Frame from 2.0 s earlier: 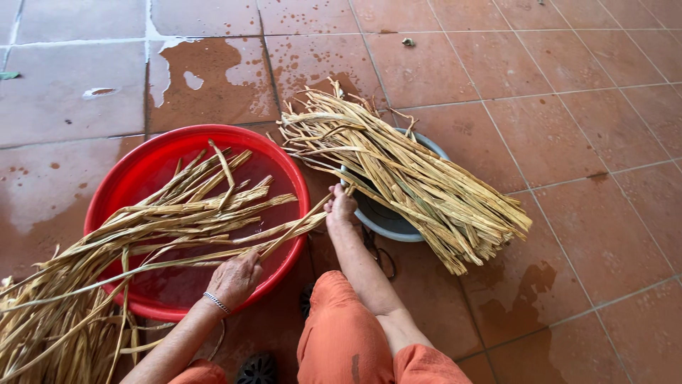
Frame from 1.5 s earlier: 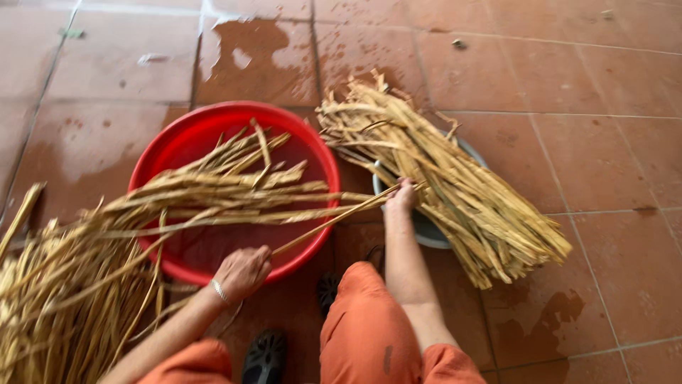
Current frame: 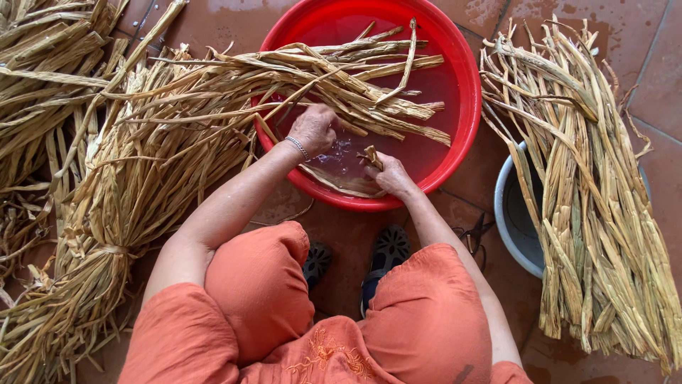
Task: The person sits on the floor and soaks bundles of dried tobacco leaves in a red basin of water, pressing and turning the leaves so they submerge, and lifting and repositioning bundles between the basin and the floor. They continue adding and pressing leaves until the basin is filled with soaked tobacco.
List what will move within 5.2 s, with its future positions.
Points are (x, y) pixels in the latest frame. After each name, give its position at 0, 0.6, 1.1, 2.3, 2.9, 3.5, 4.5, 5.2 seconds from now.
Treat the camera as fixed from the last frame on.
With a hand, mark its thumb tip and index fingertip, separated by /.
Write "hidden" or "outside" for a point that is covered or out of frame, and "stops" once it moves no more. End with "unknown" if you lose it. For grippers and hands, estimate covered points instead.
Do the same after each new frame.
small bunch of long dried leaves: (341, 189) (354, 192) (354, 192) (345, 194) (350, 190) (381, 173) (394, 174) (353, 183)
left hand: (330, 130)/(336, 124) (344, 138)/(350, 137) (312, 172)/(313, 174) (374, 151)/(377, 157) (378, 155)/(380, 158) (376, 177)/(376, 182) (285, 150)/(297, 129) (320, 140)/(325, 135)
right hand: (362, 166)/(360, 160) (396, 141)/(383, 141) (404, 142)/(407, 146) (383, 151)/(377, 142) (398, 140)/(382, 140) (474, 137)/(461, 141) (527, 147)/(509, 147) (395, 144)/(396, 143)

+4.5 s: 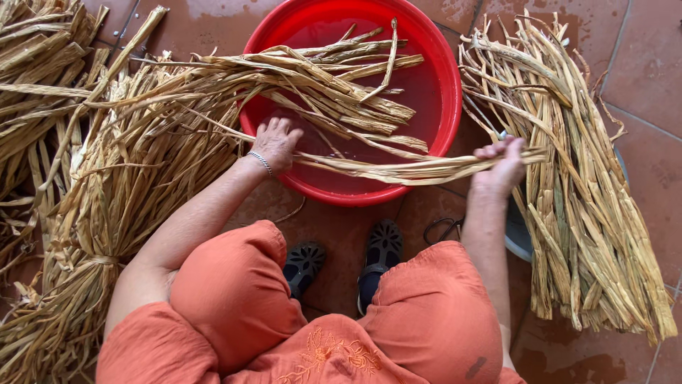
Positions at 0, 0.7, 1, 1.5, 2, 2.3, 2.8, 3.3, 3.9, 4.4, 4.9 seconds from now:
small bunch of long dried leaves: (400, 173) (360, 185) (355, 185) (359, 185) (360, 190) (365, 188) (361, 188) (361, 187) (360, 188) (363, 191) (366, 194)
left hand: (291, 156)/(300, 135) (324, 145)/(328, 140) (313, 115)/(325, 92) (336, 133)/(333, 129) (376, 146)/(375, 138) (368, 151)/(369, 140) (347, 132)/(361, 115) (366, 161)/(367, 167) (352, 162)/(352, 159) (362, 165)/(372, 159) (372, 182)/(379, 162)
right hand: (527, 139)/(510, 140) (399, 144)/(400, 142) (399, 145)/(396, 144) (399, 143)/(393, 144) (412, 147)/(415, 144) (429, 144)/(434, 135) (388, 167)/(387, 150) (403, 158)/(400, 149) (391, 161)/(392, 162) (383, 168)/(383, 167) (381, 172)/(381, 164)

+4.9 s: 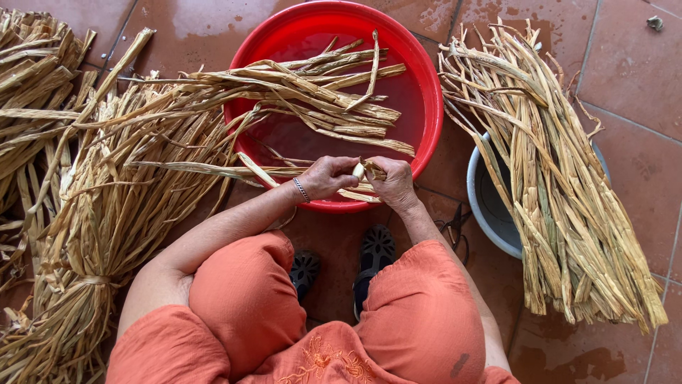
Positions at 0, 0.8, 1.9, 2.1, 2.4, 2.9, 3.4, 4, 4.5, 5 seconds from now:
small bunch of long dried leaves: (352, 192) (349, 189) (367, 179) (375, 176) (376, 171) (417, 177) (438, 180) (467, 184) (487, 150) (392, 144)
left hand: (357, 180)/(364, 161) (354, 157)/(354, 156) (364, 162)/(367, 168) (374, 173)/(374, 182) (371, 180)/(367, 179) (360, 192)/(356, 190) (336, 201)/(332, 199) (299, 183)/(308, 170) (426, 192)/(440, 146) (298, 120)/(297, 114)
right hand: (365, 169)/(365, 162) (357, 163)/(357, 158) (427, 135)/(419, 131) (429, 132)/(419, 134) (462, 123)/(451, 127) (512, 147)/(506, 145) (551, 157)/(550, 154) (606, 163)/(591, 159) (641, 97)/(607, 106) (511, 127)/(498, 137)

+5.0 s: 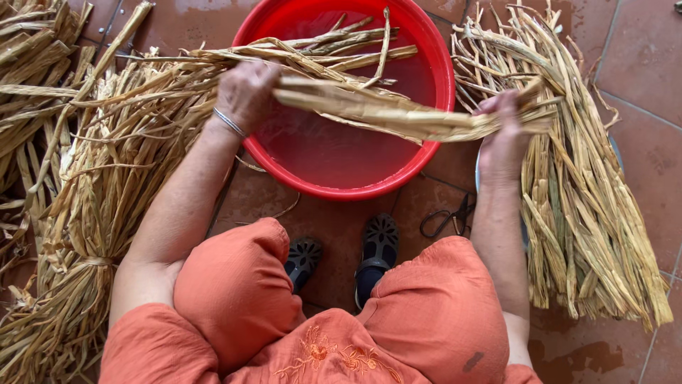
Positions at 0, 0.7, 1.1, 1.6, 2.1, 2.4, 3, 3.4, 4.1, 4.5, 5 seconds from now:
small bunch of long dried leaves: (378, 112) (340, 176) (338, 171) (344, 170) (342, 155) (375, 145) (413, 137) (367, 142) (347, 171) stops
left hand: (276, 84)/(274, 76) (327, 140)/(334, 126) (323, 162)/(320, 149) (368, 115)/(370, 123) (374, 131)/(382, 128) (364, 150)/(361, 150) (314, 155)/(309, 150) (326, 130)/(333, 117) (298, 135)/(297, 130) (360, 147)/(356, 134) (371, 141)/(374, 145)
right hand: (514, 92)/(498, 105) (371, 141)/(375, 137) (380, 129)/(383, 120) (386, 117)/(385, 106) (401, 98)/(395, 97) (471, 100)/(465, 101) (550, 125)/(541, 126) (423, 110)/(421, 111) (389, 124)/(383, 123) (380, 127)/(374, 128) (386, 126)/(381, 119)

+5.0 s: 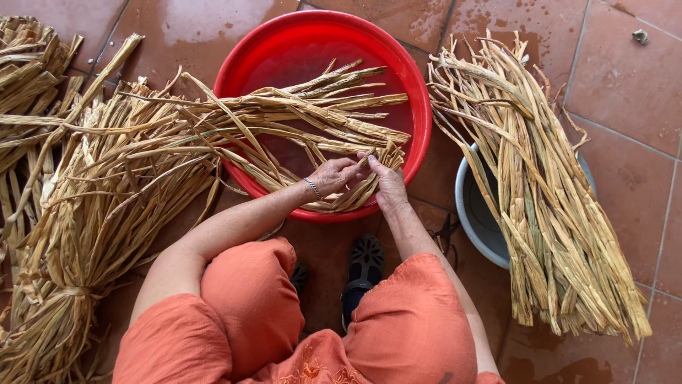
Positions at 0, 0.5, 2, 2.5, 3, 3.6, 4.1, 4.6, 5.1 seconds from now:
small bunch of long dried leaves: (336, 199) (331, 195) (380, 171) (406, 176) (398, 182) (315, 188) (320, 200) (329, 202) (330, 201)
left hand: (357, 169)/(360, 172) (362, 167)/(360, 170) (323, 197)/(320, 191) (282, 196)/(277, 192) (314, 205)/(338, 142) (280, 189)/(289, 176) (307, 169)/(319, 148) (340, 183)/(344, 170) (360, 171)/(353, 172)
right hand: (371, 154)/(366, 147) (372, 143)/(367, 143) (492, 153)/(487, 156) (527, 173)/(522, 169) (478, 147)/(467, 146) (372, 154)/(374, 153) (360, 155)/(359, 154) (368, 153)/(371, 152) (368, 148)/(366, 148)

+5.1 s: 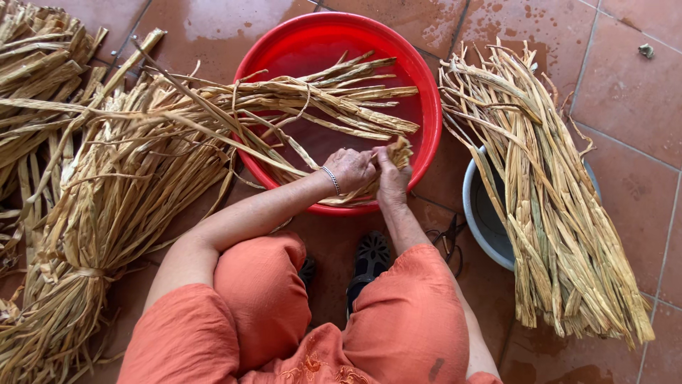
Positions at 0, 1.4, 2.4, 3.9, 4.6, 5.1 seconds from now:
small bunch of long dried leaves: (341, 193) (396, 167) (325, 188) (345, 184) (402, 178) (426, 178)
left hand: (372, 164)/(364, 166) (295, 161)/(308, 135) (331, 133)/(335, 108) (378, 179)/(369, 174) (343, 182)/(339, 175) (298, 169)/(300, 160)
right hand: (381, 142)/(379, 142) (477, 138)/(479, 135) (360, 149)/(362, 153) (435, 150)/(428, 150) (531, 165)/(523, 167) (566, 158)/(554, 157)

